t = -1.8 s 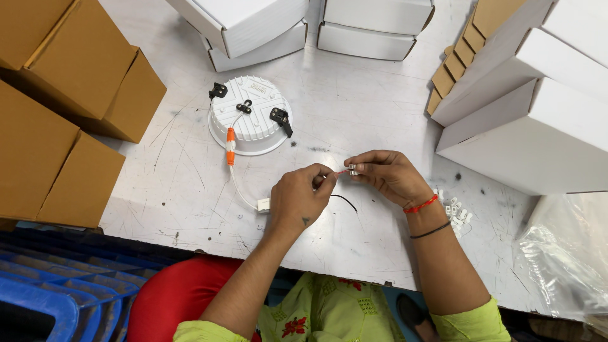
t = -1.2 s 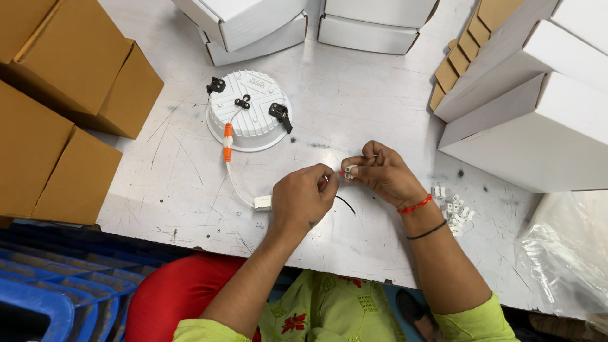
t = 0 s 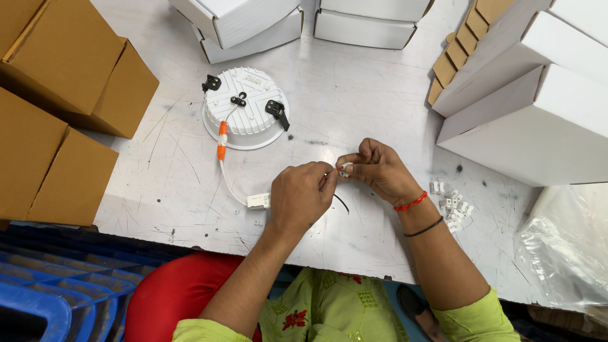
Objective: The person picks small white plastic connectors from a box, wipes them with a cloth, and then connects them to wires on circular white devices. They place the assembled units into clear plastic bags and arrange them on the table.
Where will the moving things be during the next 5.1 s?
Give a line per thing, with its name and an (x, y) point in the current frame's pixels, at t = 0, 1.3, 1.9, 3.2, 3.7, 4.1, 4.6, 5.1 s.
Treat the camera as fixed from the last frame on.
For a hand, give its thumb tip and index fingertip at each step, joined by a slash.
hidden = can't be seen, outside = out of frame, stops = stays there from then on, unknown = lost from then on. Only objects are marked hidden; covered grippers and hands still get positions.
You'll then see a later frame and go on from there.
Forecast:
white LED driver with wires: (264, 200) (267, 197) (259, 197) (259, 204) (290, 223) stops
small white connector: (346, 170) (351, 157) (349, 159) (349, 183) (326, 277) stops
left hand: (334, 172)/(330, 176) (340, 186)/(335, 188) (330, 168)/(324, 172) (330, 171)/(323, 162) (262, 122)/(250, 109) (244, 123)/(232, 109) (282, 150)/(274, 139) (347, 216)/(345, 203)
right hand: (350, 166)/(367, 157) (354, 161)/(351, 149) (354, 159)/(357, 150) (362, 153)/(358, 148) outside (572, 79)/(603, 42) (576, 269)/(567, 256) (558, 258)/(581, 248)

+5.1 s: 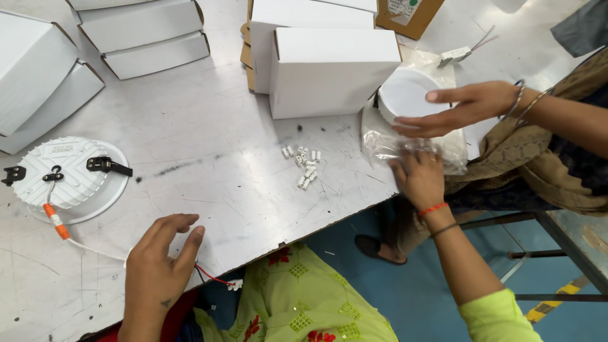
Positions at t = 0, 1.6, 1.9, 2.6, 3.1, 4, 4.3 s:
round white downlight: (413, 97) hidden (382, 218) (140, 173) (152, 128) (138, 98) (138, 98)
grey and white LED driver with wires: (456, 54) hidden hidden (189, 329) (242, 202) (209, 180) (208, 187)
left hand: (199, 229)/(195, 218) outside outside/(116, 324) (101, 186)/(88, 184) (150, 161)/(121, 156) (249, 212)/(251, 197) (256, 202)/(257, 203)

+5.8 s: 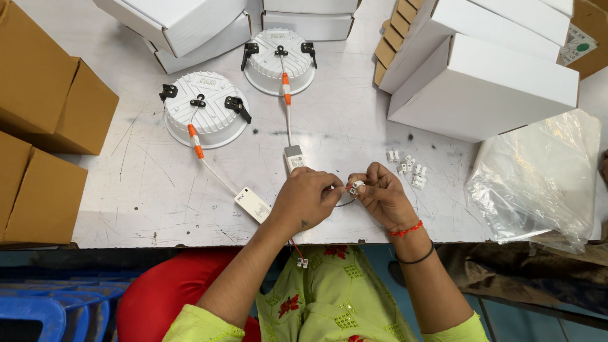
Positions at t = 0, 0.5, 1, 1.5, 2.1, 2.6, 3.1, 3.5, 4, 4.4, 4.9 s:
small white connector: (355, 188) (354, 186) (352, 185) (353, 170) (347, 161) (347, 163) (346, 166) (346, 167) (352, 171) stops
left hand: (342, 190)/(340, 194) (342, 190)/(338, 192) (343, 188)/(339, 187) (334, 208)/(336, 203) (332, 217)/(332, 210) (341, 192)/(335, 194) (338, 182)/(334, 180) (338, 185)/(334, 184) stops
right hand: (360, 188)/(374, 180) (356, 186)/(372, 181) (356, 186)/(365, 181) (355, 176)/(354, 163) (353, 165)/(350, 155) (350, 169)/(346, 155) (352, 173)/(347, 161) (351, 173)/(348, 162) (359, 178)/(350, 163) (360, 179)/(353, 168) (358, 181)/(352, 171)

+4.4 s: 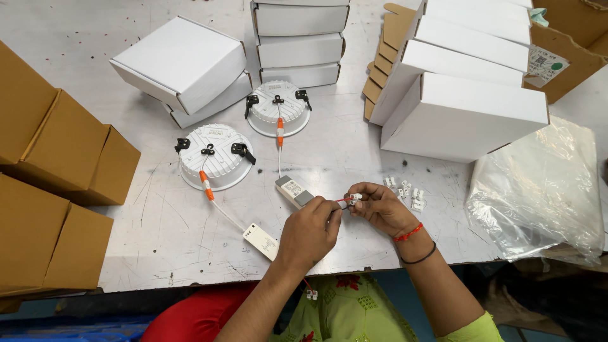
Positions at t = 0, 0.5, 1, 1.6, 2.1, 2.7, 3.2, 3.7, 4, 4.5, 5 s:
small white connector: (355, 198) (355, 201) (353, 202) (346, 198) (348, 214) (354, 210) stops
clear plastic bag: hidden hidden hidden hidden (535, 165) (541, 175) (545, 283) (390, 222) (310, 243) (262, 256) (228, 239)
left hand: (340, 213)/(336, 210) (339, 212)/(336, 211) (343, 211)/(339, 208) (338, 212)/(339, 202) (359, 230)/(356, 221) (491, 269)/(493, 244) (551, 236)/(542, 187) (244, 200)/(299, 183) (241, 191)/(258, 176) (208, 194)/(198, 173) (291, 194)/(267, 172)
right hand: (359, 204)/(351, 194) (357, 206)/(350, 197) (354, 209)/(348, 199) (398, 220)/(397, 203) (496, 219)/(503, 203) (526, 215)/(526, 204) (562, 260)/(557, 255) (414, 136)/(406, 142) (298, 164)/(303, 161) (303, 262)/(292, 248) (310, 198)/(302, 194)

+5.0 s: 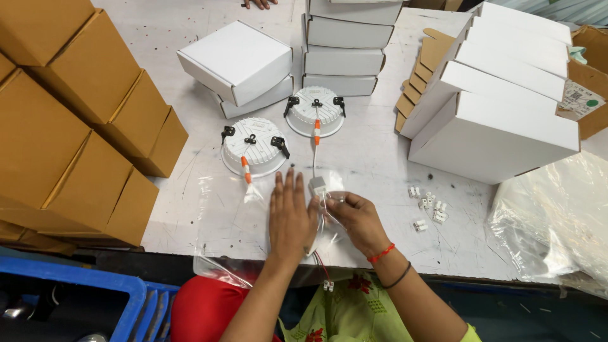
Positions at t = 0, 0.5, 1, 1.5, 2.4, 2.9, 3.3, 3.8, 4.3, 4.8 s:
round white downlight: (315, 110) (315, 110) (315, 110) (314, 112) (343, 181) (338, 197) (334, 209) (357, 206) (383, 222) (341, 227)
grey and white LED driver with wires: (320, 190) (320, 190) (320, 190) (320, 190) (340, 303) (331, 299) (314, 290) (303, 292) (365, 341) (344, 327)
small white connector: (374, 222) (374, 222) (374, 222) (374, 222) (360, 269) (352, 295) (347, 293) (358, 307) (371, 323) outside
clear plastic bag: (255, 228) (251, 237) (254, 239) (209, 205) (220, 215) (217, 200) (251, 213) (251, 224) (279, 219) (289, 215)
left hand: (318, 196)/(299, 173) (318, 208)/(308, 212) (295, 216)/(268, 182) (230, 190)/(229, 175) (256, 208)/(252, 184) (268, 201)/(271, 177) (322, 210)/(312, 186) (291, 206)/(293, 193) (320, 192)/(328, 185) (335, 177)/(337, 170)
right hand: (334, 203)/(327, 199) (320, 217)/(324, 221) (309, 202)/(327, 209) (307, 114)/(320, 97) (331, 217)/(351, 189) (344, 202)/(373, 189) (343, 220)/(370, 201) (385, 218)/(377, 207) (417, 254)/(412, 227) (365, 264)/(373, 241)

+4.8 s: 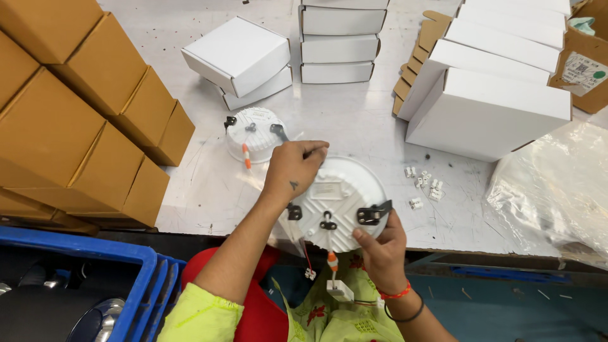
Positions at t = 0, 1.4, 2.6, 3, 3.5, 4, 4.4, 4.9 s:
round white downlight: (337, 203) (347, 180) (380, 191) (334, 176) (331, 170) (328, 141) (330, 110) (365, 92)
grey and white LED driver with wires: (340, 291) hidden (352, 252) (347, 263) (339, 259) (334, 256) (340, 202) (383, 166)
small white connector: (380, 303) (340, 268) hidden hidden hidden (364, 274) (379, 248) (402, 234)
clear plastic bag: (285, 190) (320, 124) (315, 151) (310, 137) (340, 175) (333, 137) (335, 110) (372, 94)
left hand: (324, 152)/(327, 147) (352, 200)/(365, 178) (349, 145)/(346, 145) (382, 198)/(383, 195) (387, 242)/(394, 232) (333, 194)/(337, 168) (346, 157)/(337, 132) (401, 212)/(396, 184)
right hand: (357, 232)/(365, 211) (361, 212)/(372, 190) (409, 227)/(438, 187) (365, 218)/(382, 194) (365, 182)/(360, 171) (355, 146)/(371, 142) (484, 229)/(481, 213) (526, 236)/(556, 223)

